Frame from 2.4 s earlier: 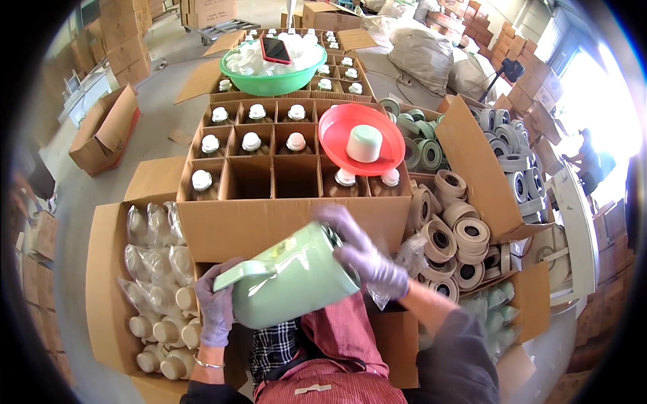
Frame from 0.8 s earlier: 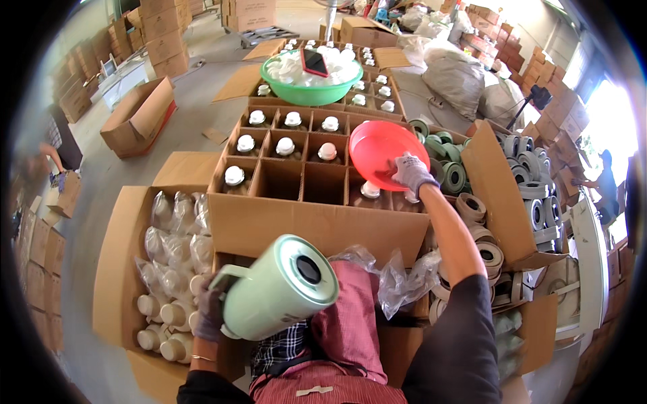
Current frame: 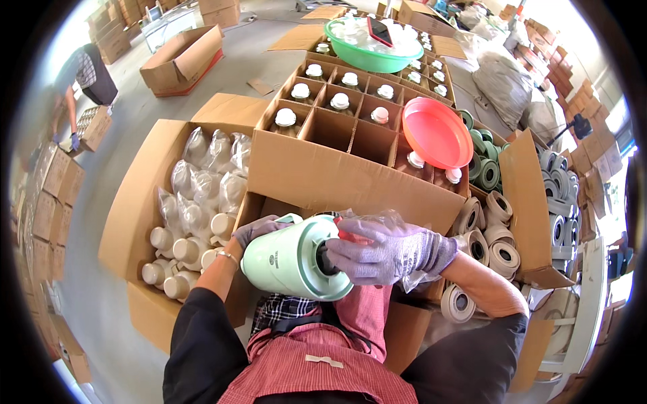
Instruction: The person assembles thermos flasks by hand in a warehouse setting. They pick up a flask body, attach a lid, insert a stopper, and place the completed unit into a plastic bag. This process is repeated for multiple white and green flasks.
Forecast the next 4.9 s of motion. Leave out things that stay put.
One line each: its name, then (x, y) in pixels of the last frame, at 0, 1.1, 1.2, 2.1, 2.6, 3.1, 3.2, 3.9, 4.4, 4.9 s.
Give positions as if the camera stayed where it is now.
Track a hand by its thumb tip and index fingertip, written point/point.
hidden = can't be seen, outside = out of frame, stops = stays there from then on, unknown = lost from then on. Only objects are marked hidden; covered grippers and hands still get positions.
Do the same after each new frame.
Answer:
mint green thermos flask: (293, 259) (297, 255) (297, 257) (331, 267) (347, 293) (345, 296) (345, 296) (345, 296) (355, 299) (352, 303)
mint green cup lid: hidden hidden hidden (342, 186) (361, 236) (380, 241) (380, 241) (380, 241) (386, 251) (377, 250)
red-handled pronged tool: (351, 234) (374, 254) (370, 254) (444, 134) (439, 146) stops
crumpled clear plastic bag: (420, 275) (420, 275) (420, 275) (420, 275) (420, 275) (425, 251) (419, 235) (383, 189) (418, 281) (425, 291)
left hand: (293, 227)/(298, 235) (277, 222)/(282, 229) (279, 222)/(284, 230) (336, 246)/(344, 227) (322, 287)/(331, 266) (366, 216)/(373, 203) (408, 232)/(397, 188) (323, 206)/(324, 201) (367, 228)/(371, 227) (363, 225)/(367, 222)
right hand: (362, 262)/(340, 258) (367, 264)/(362, 261) (364, 268)/(360, 265) (444, 142)/(448, 135) (491, 251)/(493, 246) (421, 233)/(421, 235) (415, 218)/(413, 218) (390, 233)/(388, 230) (386, 294)/(395, 286) (412, 369)/(413, 378)

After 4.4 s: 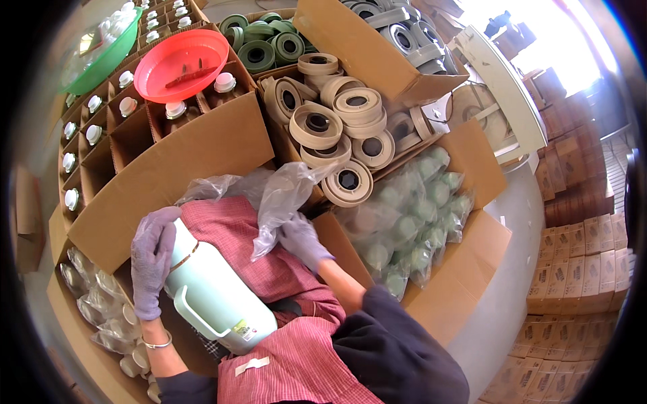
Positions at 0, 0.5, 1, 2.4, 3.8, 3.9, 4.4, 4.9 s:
mint green thermos flask: (218, 296) (225, 296) (215, 306) (217, 302) (183, 386) (172, 377) stops
mint green cup lid: (179, 242) (183, 243) (178, 251) (174, 253) (194, 377) (196, 368) hidden hidden
clear plastic bag: hidden (388, 264) (272, 135) (153, 263) (166, 403) (162, 403) (146, 385) (146, 385)
cream thermos flask: (134, 319) (134, 319) (134, 319) (134, 319) (134, 319) (134, 319) (161, 321) (81, 281)
beige cup lid: (131, 317) (131, 317) (131, 317) (131, 317) (131, 317) (131, 317) (120, 312) (102, 302)
left hand: (168, 226)/(174, 219) (164, 228)/(168, 219) (190, 214)/(186, 184) (198, 329)/(167, 307) (204, 388)/(202, 385) (191, 387)/(192, 385) (150, 303)/(147, 297) (169, 283)/(164, 264)
right hand: (278, 232)/(279, 217) (376, 261)/(388, 263) (280, 76)/(251, 80) (273, 296)/(265, 292) (261, 156)/(267, 156) (267, 143)/(272, 144) (225, 198)/(233, 189) (141, 360)/(97, 335)

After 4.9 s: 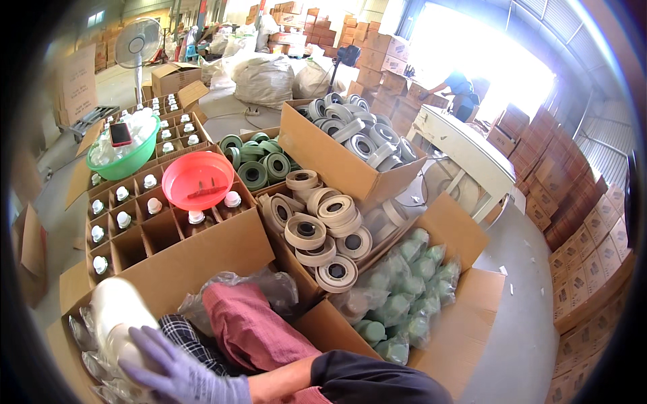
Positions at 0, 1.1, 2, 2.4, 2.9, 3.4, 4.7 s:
cream thermos flask: (121, 313) (195, 291) (220, 345) (217, 339) (217, 339) hidden (193, 329)
beige cup lid: (126, 345) (255, 298) (193, 185) stops
silver glass flask liner: (102, 269) (102, 269) (107, 263) (91, 246) (141, 266) hidden (209, 307)
left hand: (191, 345)/(187, 330) (149, 281)/(156, 284) (197, 326)/(206, 324) (96, 302)/(95, 295) (106, 263)/(103, 245) (188, 342)/(176, 322) (203, 332)/(193, 317)
right hand: (160, 392)/(127, 354) (260, 322)/(256, 270) (111, 267)/(102, 251) (92, 247)/(88, 222) (197, 301)/(186, 266) (263, 348)/(254, 324) (202, 339)/(179, 266)

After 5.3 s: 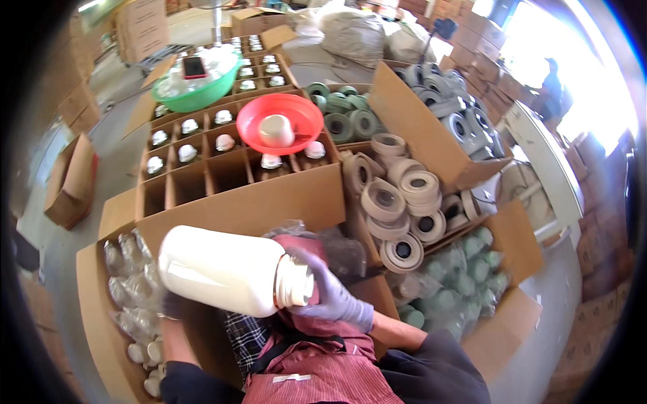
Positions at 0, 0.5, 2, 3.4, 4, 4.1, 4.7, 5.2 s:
cream thermos flask: (224, 271) (274, 311) (273, 304) (339, 318) (311, 313) (299, 305) (293, 290) (285, 270)
silver glass flask liner: (298, 286) (265, 283) (256, 288) hidden hidden hidden hidden hidden
beige flask base ring: (383, 199) (385, 201) (233, 252) (359, 316) (343, 313) (337, 300) (331, 272) (327, 255)
left hand: (212, 265)/(208, 242) (269, 288)/(260, 278) (222, 273)/(223, 243) (276, 311)/(278, 313) (264, 314)/(267, 299) (250, 303)/(253, 290) (254, 289)/(259, 278) (255, 271)/(253, 269)
right hand: (289, 308)/(295, 251) (366, 216)/(370, 207) (265, 226)/(261, 226) (341, 288)/(343, 298) (335, 276)/(315, 286) (333, 279)/(318, 266) (315, 248)/(293, 244) (320, 237)/(311, 221)

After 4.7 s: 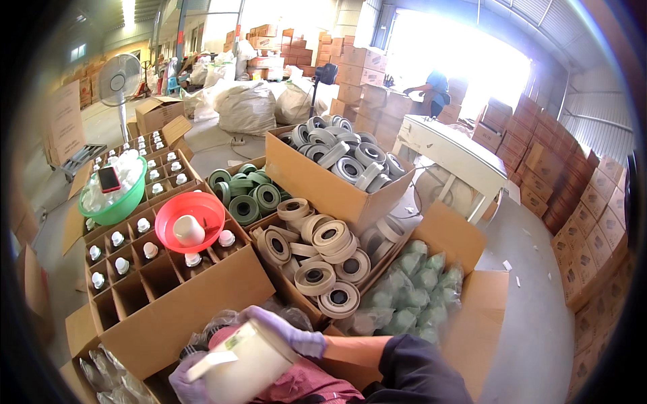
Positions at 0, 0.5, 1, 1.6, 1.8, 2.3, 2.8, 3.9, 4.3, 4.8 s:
red-handled pronged tool: hidden hidden hidden hidden hidden hidden hidden (192, 233) (176, 250) (219, 366)
cream thermos flask: (246, 364) (232, 349) (246, 348) (232, 358) (226, 367) (209, 370) (146, 336) (187, 368) (202, 389) (210, 391)
beige cup lid: (188, 230) (188, 230) (188, 230) (188, 230) (188, 230) (188, 230) (188, 223) (185, 379) outside outside
beige flask base ring: (273, 338) (263, 325) (277, 317) (264, 324) (244, 333) (214, 339) (110, 293) (202, 343) (207, 365) (225, 366)
left hand: (212, 371)/(213, 362) (208, 357)/(206, 356) (203, 358)/(202, 354) (198, 367)/(198, 360) (201, 372)/(205, 367) (180, 371)/(185, 367) (150, 370)/(146, 356) (152, 382)/(151, 373) (184, 397)/(177, 391) (170, 385)/(180, 388)
right hand: (251, 323)/(233, 325) (251, 313)/(240, 301) (255, 302)/(241, 298) (246, 312)/(230, 306) (259, 338)/(214, 306) (242, 363)/(196, 328) (187, 235)/(173, 209) (197, 246)/(196, 234) (180, 257)/(178, 256) (223, 366)/(216, 361)

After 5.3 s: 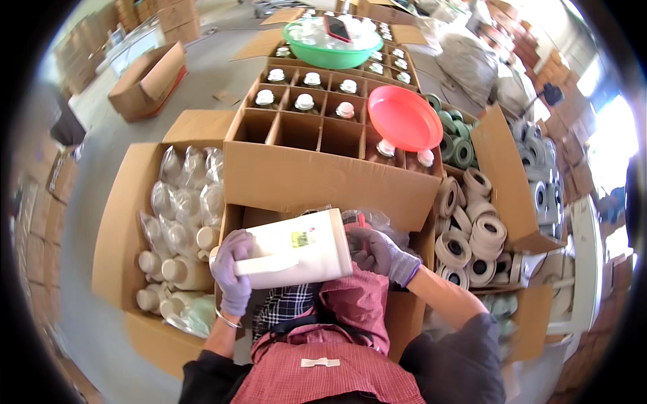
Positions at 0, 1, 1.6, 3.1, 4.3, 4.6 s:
red-handled pronged tool: (359, 230) (378, 218) (409, 126) stops
cream thermos flask: (293, 249) (302, 236) (324, 296) stops
beige cup lid: (216, 261) (223, 223) (334, 237) stops
beige flask base ring: (342, 242) (357, 240) hidden hidden hidden hidden
clear plastic bag: hidden hidden hidden (413, 136) (332, 258) (330, 270)
left hand: (244, 250)/(247, 247) (257, 208)/(258, 205) (298, 270)/(310, 248) (383, 200)/(399, 157) (290, 313)/(299, 293) (263, 308)/(267, 292)
right hand: (349, 230)/(350, 243) (368, 226)/(361, 228) (430, 192)/(431, 183) (457, 81)/(437, 69) (357, 333)/(355, 327) (352, 350)/(349, 341)

